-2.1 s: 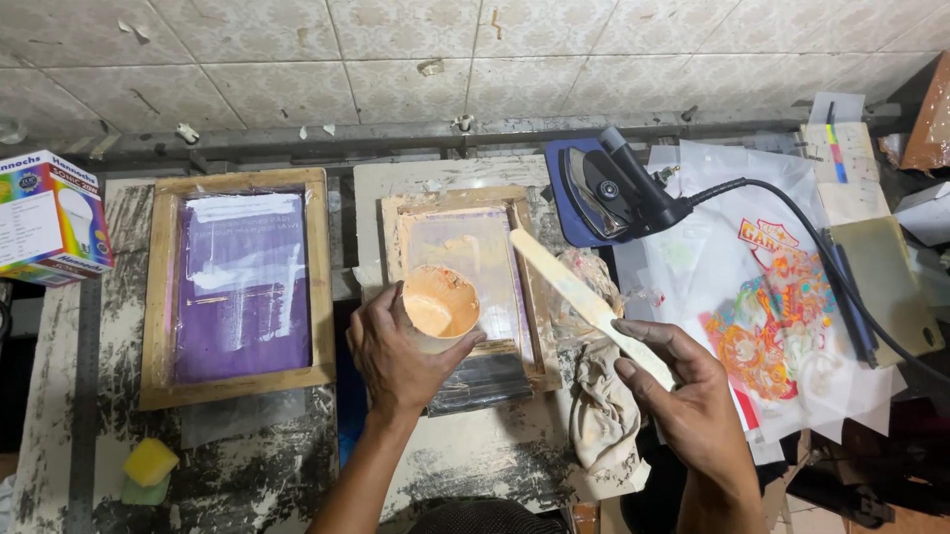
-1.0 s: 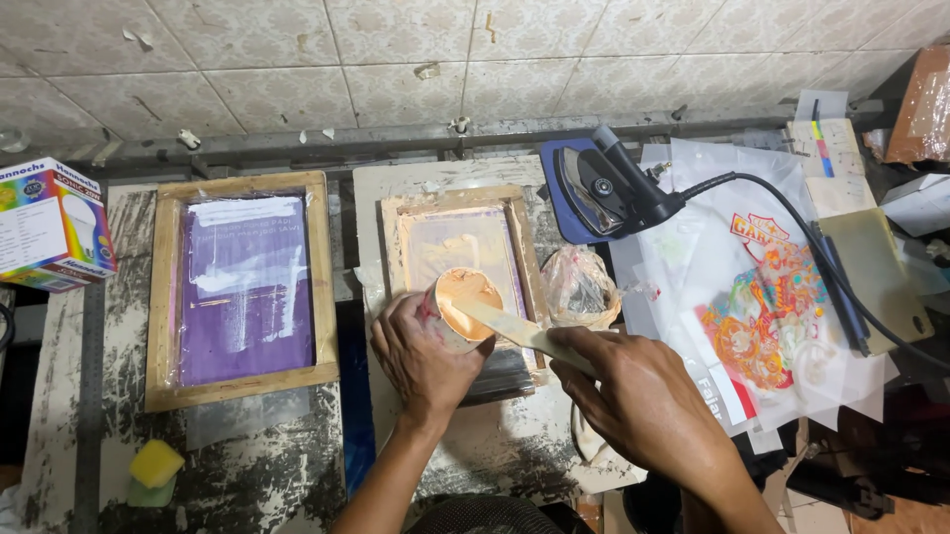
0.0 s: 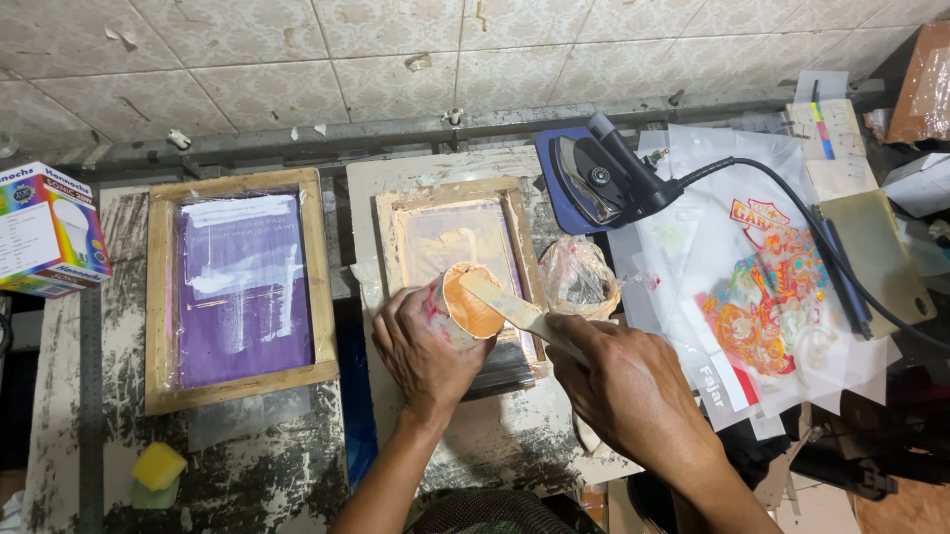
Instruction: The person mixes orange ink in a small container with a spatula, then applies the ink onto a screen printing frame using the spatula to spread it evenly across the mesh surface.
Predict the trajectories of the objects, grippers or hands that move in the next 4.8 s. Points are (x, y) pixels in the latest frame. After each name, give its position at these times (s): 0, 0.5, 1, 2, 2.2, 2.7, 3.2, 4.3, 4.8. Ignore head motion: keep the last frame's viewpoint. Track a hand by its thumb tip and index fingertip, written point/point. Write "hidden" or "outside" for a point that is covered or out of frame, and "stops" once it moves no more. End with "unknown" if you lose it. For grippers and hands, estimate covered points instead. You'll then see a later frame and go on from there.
small cup of orange ink: (469, 306) (472, 306) (478, 306) (530, 342) (531, 342) (529, 342) (515, 334) (466, 338) (458, 343)
left hand: (501, 321)/(424, 289) (497, 322)/(427, 288) (501, 331)/(432, 289) (548, 384)/(501, 311) (543, 385)/(497, 313) (540, 385)/(498, 314) (533, 379)/(475, 311) (504, 376)/(425, 301) (500, 385)/(414, 308)
right hand: (556, 357)/(551, 328) (561, 357)/(553, 325) (568, 365)/(560, 338) (559, 316)/(574, 338) (553, 318)/(572, 340) (548, 335)/(564, 335) (635, 278)/(631, 284) (643, 371)/(642, 343) (616, 296)/(600, 274)

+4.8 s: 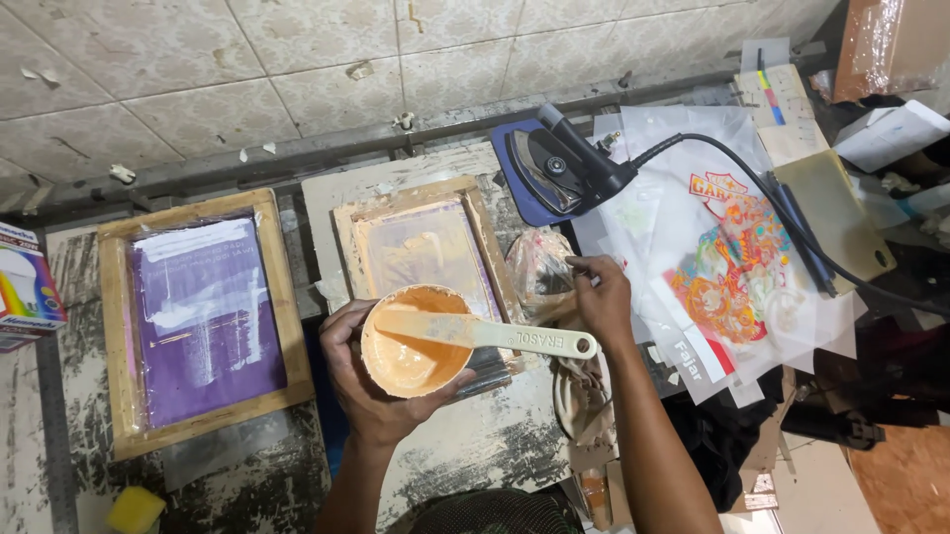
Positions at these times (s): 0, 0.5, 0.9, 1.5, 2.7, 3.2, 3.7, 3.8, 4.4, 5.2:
small cup of orange ink: (416, 343) (415, 337) (417, 334) (413, 336) (419, 340) (426, 339) (428, 339) (442, 339) (450, 323) (464, 325)
cream plastic spatula: (484, 332) (484, 332) (484, 332) (484, 332) (484, 332) (484, 332) (484, 332) (484, 332) (490, 378) (490, 366)
stained beige rag: (585, 398) (585, 398) (585, 398) (585, 398) (569, 388) (566, 390) (542, 358) stops
left hand: (462, 380)/(367, 312) (459, 373)/(363, 308) (463, 371)/(367, 303) (457, 371)/(362, 307) (463, 375)/(370, 310) (470, 377)/(376, 306) (475, 375)/(379, 306) (485, 380)/(392, 305) (490, 363)/(394, 306) (502, 364)/(411, 308)
right hand: (584, 279)/(567, 259) (559, 264)/(574, 277) (569, 261)/(569, 260) (603, 282)/(597, 283) (563, 377)/(573, 367) (571, 378)/(575, 371) (596, 396)/(595, 363) (579, 380)/(586, 338) (508, 395)/(513, 384) (513, 384)/(500, 353)

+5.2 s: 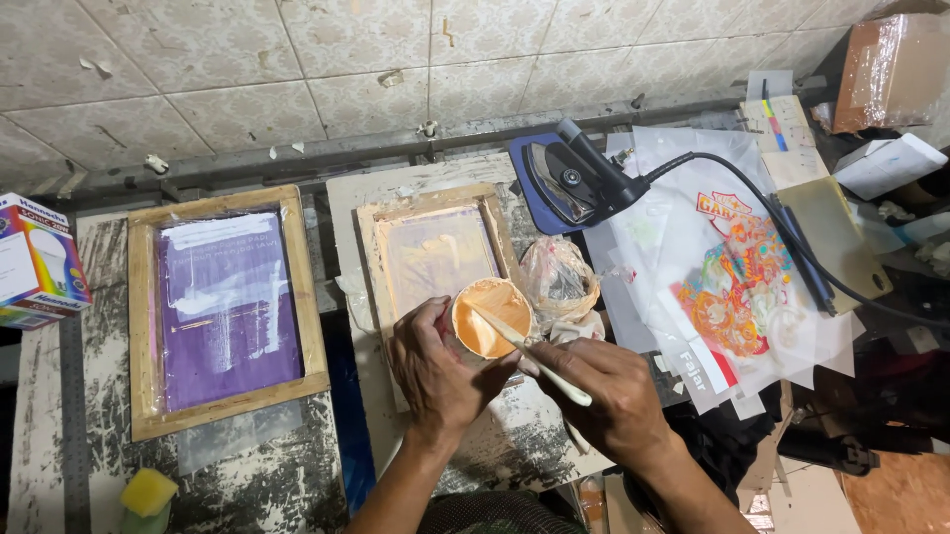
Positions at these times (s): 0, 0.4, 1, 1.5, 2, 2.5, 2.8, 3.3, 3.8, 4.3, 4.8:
cream plastic spatula: (527, 352) (531, 359) (539, 355) (551, 367) (531, 364) (535, 356) (541, 356) (566, 349) (525, 359) (534, 352) (538, 345)
left hand: (524, 360)/(438, 304) (518, 370)/(448, 306) (518, 365)/(439, 315) (511, 357)/(426, 315) (518, 360)/(436, 310) (513, 364)/(438, 313) (515, 359)/(439, 314) (511, 361)/(423, 317) (513, 367)/(427, 309) (510, 364)/(439, 311) (512, 358)/(430, 315)
right hand: (540, 375)/(529, 344) (549, 384)/(532, 356) (559, 389)/(543, 358) (571, 426)/(562, 388) (566, 397)/(535, 371) (562, 398)/(542, 366) (573, 402)/(550, 363) (598, 403)/(575, 368) (568, 386)/(531, 367) (566, 390)/(539, 362) (577, 393)/(545, 359)

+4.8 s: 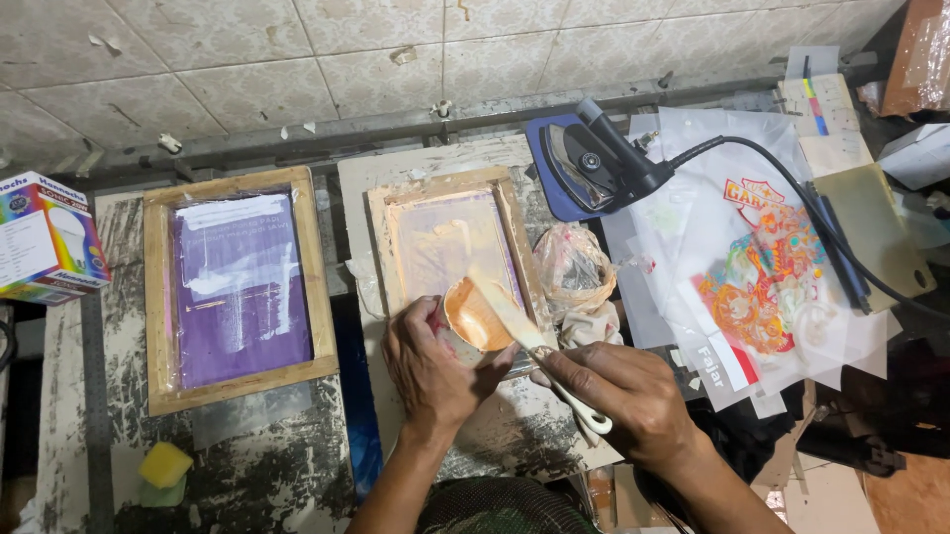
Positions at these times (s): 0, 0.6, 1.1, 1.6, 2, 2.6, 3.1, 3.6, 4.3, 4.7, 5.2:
small cup of orange ink: (479, 317) (460, 320) (589, 254) (572, 263) (572, 264) (580, 264) stops
cream plastic spatula: (536, 346) (654, 316) (736, 340) (729, 350) (680, 314) (508, 281) (473, 277) (459, 275) (469, 287) (477, 290) (510, 278)
left hand: (516, 351)/(433, 305) (496, 348)/(416, 294) (607, 284)/(576, 229) (584, 292)/(548, 233) (577, 304)/(527, 223) (413, 339)/(392, 311) (413, 336)/(393, 303) stops
right hand: (579, 395)/(547, 357) (685, 365)/(699, 342) (768, 392)/(792, 372) (756, 398)/(771, 375) (720, 363)/(718, 327) (524, 300)/(517, 294) (490, 300)/(485, 277) (479, 295)/(471, 275) (505, 314)/(480, 293) (508, 335)/(493, 304) (543, 296)/(529, 302)

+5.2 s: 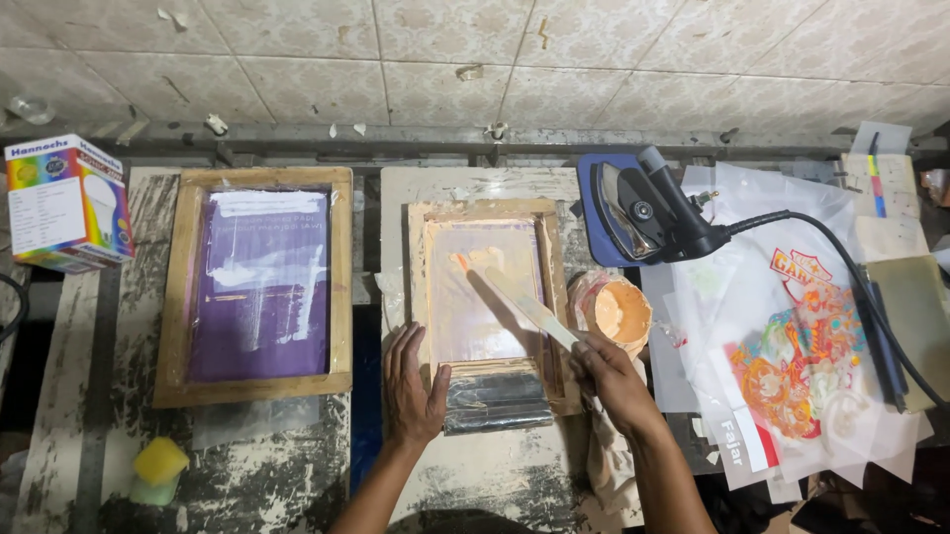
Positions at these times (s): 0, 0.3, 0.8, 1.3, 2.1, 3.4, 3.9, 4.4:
cream plastic spatula: (546, 320) (536, 325) (511, 332) (529, 333) (537, 317) (672, 376) (564, 342) (528, 311)
right hand: (578, 346)/(563, 349) (560, 356)/(551, 328) (543, 361)/(524, 331) (554, 368)/(537, 341) (554, 324)/(545, 316) (711, 412)/(714, 434) (565, 377)/(565, 350) (532, 349)/(533, 321)

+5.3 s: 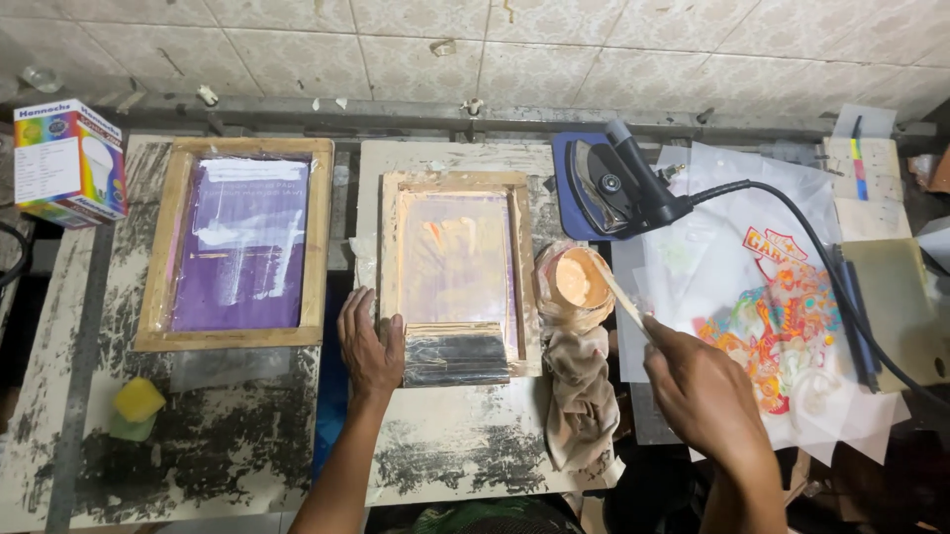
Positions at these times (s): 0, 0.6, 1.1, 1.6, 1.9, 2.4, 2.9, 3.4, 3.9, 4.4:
cream plastic spatula: (641, 320) (583, 310) (590, 311) (598, 318) (605, 304) (608, 284) (613, 285) (617, 286) (613, 318) (566, 325)
left hand: (394, 316)/(373, 292) (396, 314)/(383, 290) (415, 311)/(378, 267) (554, 315)/(552, 235) (569, 302)/(562, 242) (554, 298)/(558, 243) (554, 298)/(561, 245) (551, 300)/(553, 248) (555, 310)/(553, 223) (430, 265)/(406, 232)
right hand: (653, 354)/(647, 319) (571, 327)/(581, 310) (586, 326)/(589, 317) (595, 329)/(597, 321) (603, 325)/(605, 313) (601, 300)/(600, 295) (613, 297)/(612, 286) (620, 307)/(622, 292) (629, 362)/(645, 332) (573, 368)/(578, 352)

